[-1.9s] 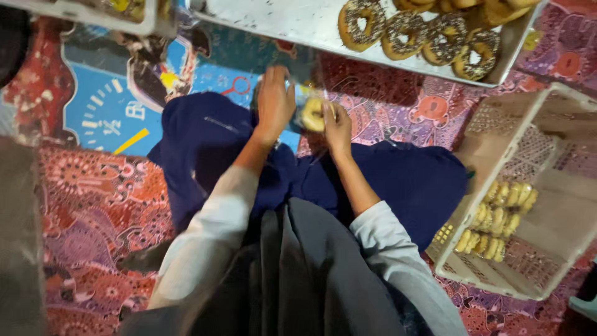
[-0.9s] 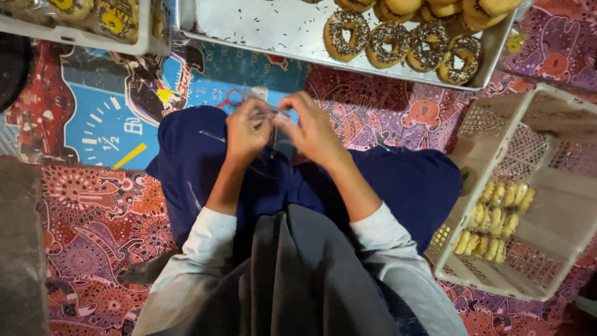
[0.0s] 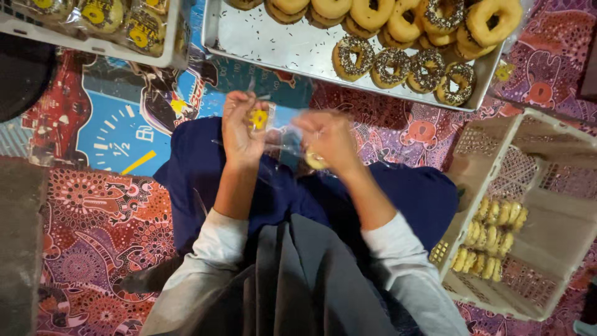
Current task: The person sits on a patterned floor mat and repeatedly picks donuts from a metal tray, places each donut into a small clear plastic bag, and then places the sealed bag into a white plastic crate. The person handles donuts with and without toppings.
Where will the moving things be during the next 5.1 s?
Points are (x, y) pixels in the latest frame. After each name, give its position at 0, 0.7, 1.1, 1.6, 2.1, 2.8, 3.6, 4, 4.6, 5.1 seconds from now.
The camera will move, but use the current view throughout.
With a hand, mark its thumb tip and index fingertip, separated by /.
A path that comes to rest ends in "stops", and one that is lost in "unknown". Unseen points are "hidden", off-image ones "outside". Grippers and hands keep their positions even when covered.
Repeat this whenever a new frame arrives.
small bagged yellow donut: (315, 159) (315, 159) (315, 159) (315, 159) (315, 159) (315, 159) (315, 159) (324, 150) hidden hidden
chocolate sprinkle donut: (353, 58) (287, 127) (267, 107) (246, 133) (234, 151) (221, 170) (235, 157) (362, 146) (313, 151) (341, 156)
clear bag with yellow logo: (266, 123) (258, 101) (248, 93) (242, 127) (210, 171) (218, 157) (235, 154) (360, 146) (313, 151) (341, 156)
left hand: (247, 96)/(238, 89) (241, 77)/(247, 71) (247, 104)/(275, 75) (271, 154)/(263, 137) (209, 165)/(218, 162) (191, 167)/(187, 152) (225, 169)/(224, 174) (327, 163)/(322, 156) (301, 132)/(293, 140) (298, 127)/(293, 124)
right hand: (301, 115)/(299, 107) (297, 147)/(302, 112) (273, 126)/(277, 94) (272, 145)/(265, 114) (222, 178)/(216, 170) (236, 172)/(229, 156) (258, 158)/(262, 157) (378, 142)/(371, 141) (329, 142)/(331, 143) (393, 142)/(394, 143)

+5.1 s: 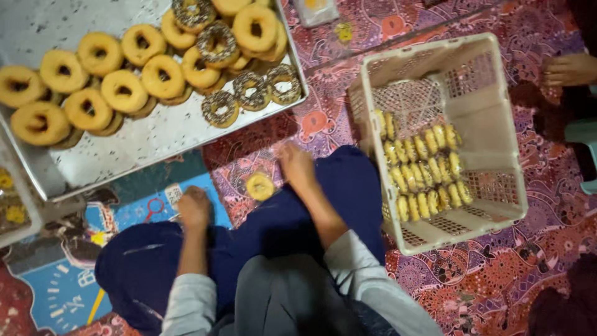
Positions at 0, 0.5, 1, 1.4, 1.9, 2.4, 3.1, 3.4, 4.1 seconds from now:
large pack of plastic bags: (315, 9) (315, 9) outside (326, 30) (316, 142) (306, 187) (300, 190) (302, 191) (315, 190)
left hand: (207, 190)/(203, 190) (245, 155)/(232, 141) (243, 158)/(234, 146) (243, 140)/(236, 131) (305, 168)/(308, 147) (273, 182)/(299, 169) (272, 180)/(298, 168) (273, 180)/(301, 167) (294, 180)/(303, 173)
right hand: (282, 148)/(286, 146) (313, 41)/(328, 20) (294, 7)/outside (330, 41)/(335, 32) (327, 187)/(335, 161) (325, 219)/(327, 214) (326, 202)/(328, 189) (326, 200)/(328, 191) (347, 189)/(345, 186)

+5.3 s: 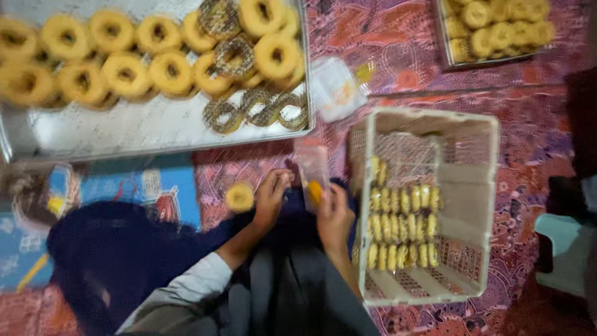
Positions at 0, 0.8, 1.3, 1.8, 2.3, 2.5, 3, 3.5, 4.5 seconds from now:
thin stack of plastic bags: (312, 173) (187, 190) (190, 188) (189, 187) (181, 182) (191, 189) (178, 195) (153, 207) (153, 207)
chocolate sprinkle donut: (233, 58) (233, 58) (233, 58) (233, 58) (233, 58) (233, 58) (233, 58) (233, 58) (217, 72)
clear bag with yellow logo: hidden hidden hidden hidden hidden hidden hidden (139, 201) (127, 142)
left hand: (285, 179)/(289, 173) (165, 179)/(154, 167) (179, 180)/(179, 168) (180, 179)/(178, 174) (168, 175)/(163, 165) (169, 179)/(163, 164) (168, 187)/(170, 183) (134, 190)/(112, 175) (76, 137)/(106, 127)
right hand: (324, 198)/(327, 191) (202, 192)/(207, 191) (202, 190)/(206, 188) (200, 190)/(205, 187) (187, 187)/(190, 182) (198, 192)/(204, 187) (180, 174)/(192, 163) (139, 211)/(128, 196) (201, 108)/(229, 68)

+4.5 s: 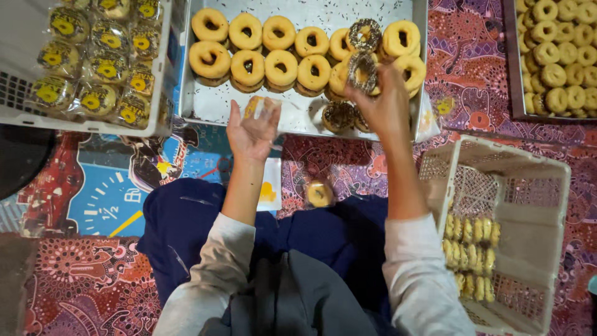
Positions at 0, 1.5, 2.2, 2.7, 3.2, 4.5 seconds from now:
chocolate sprinkle donut: (362, 72) (201, 228) (203, 213) (214, 231) (216, 234) (193, 217)
clear bag with yellow logo: (264, 114) (194, 224) (202, 212) (211, 226) (214, 226) (188, 209)
left hand: (230, 100)/(252, 97) (191, 208)/(196, 201) (194, 209)/(177, 195) (190, 214)/(200, 217) (196, 215)/(201, 216) (165, 209)/(176, 220)
right hand: (344, 97)/(372, 71) (193, 218)/(182, 208) (219, 204)/(212, 194) (230, 211)/(227, 212) (233, 200)/(232, 205) (212, 219)/(207, 214)

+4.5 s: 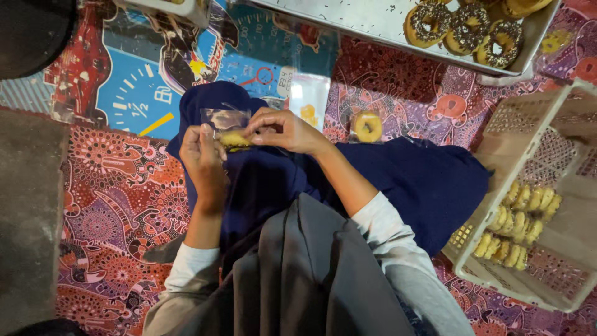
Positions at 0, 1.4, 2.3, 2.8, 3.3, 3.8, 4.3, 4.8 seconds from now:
small bagged yellow donut: hidden hidden (382, 127) (594, 183) (546, 167) hidden hidden hidden
chocolate sprinkle donut: (367, 127) (367, 127) (396, 121) outside (561, 171) hidden hidden hidden
clear bag with yellow logo: (367, 126) (367, 126) (397, 121) outside (561, 171) hidden hidden hidden
chocolate sprinkle donut: (233, 139) (239, 136) (387, 113) outside (559, 174) stops
clear bag with yellow logo: (229, 130) (239, 134) (388, 112) outside (559, 174) stops
left hand: (204, 126)/(215, 140) (222, 140)/(223, 149) (383, 114)/(382, 108) (318, 94)/(314, 82) (312, 91)/(310, 88) (314, 90)/(311, 85) (311, 91)/(309, 87) (370, 98)/(376, 91)
right hand: (253, 144)/(247, 138) (264, 139)/(265, 138) (394, 121)/(398, 103) (575, 172)/outside (536, 178)/(541, 183) (567, 163)/(561, 157) (564, 135)/(563, 135) (567, 130)/(581, 120)

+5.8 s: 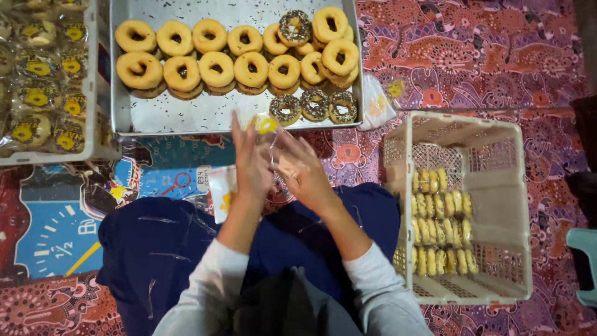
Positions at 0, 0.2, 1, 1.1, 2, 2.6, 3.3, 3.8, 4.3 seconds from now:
golden donut with one sprinkled side: (340, 57) (340, 57) (260, 136) (256, 126) (212, 209) (183, 264) (237, 201) (287, 189) hidden
clear bag with yellow logo: (264, 135) (256, 118) (245, 119) (252, 123) (149, 257) (176, 260) (235, 202) (287, 189) hidden
left hand: (261, 133)/(246, 115) (248, 108)/(240, 100) (222, 116)/(242, 99) (246, 130)/(252, 112) (163, 247)/(165, 235) (136, 252)/(143, 240) (222, 211)/(218, 211) (247, 192)/(243, 185) (259, 178)/(257, 167)
right hand: (281, 164)/(278, 149) (314, 86)/(327, 73) (261, 150)/(272, 117) (261, 147)/(271, 114) (160, 249)/(142, 241) (187, 237)/(178, 233) (250, 192)/(251, 187) (251, 177)/(252, 171) (259, 173)/(256, 150)

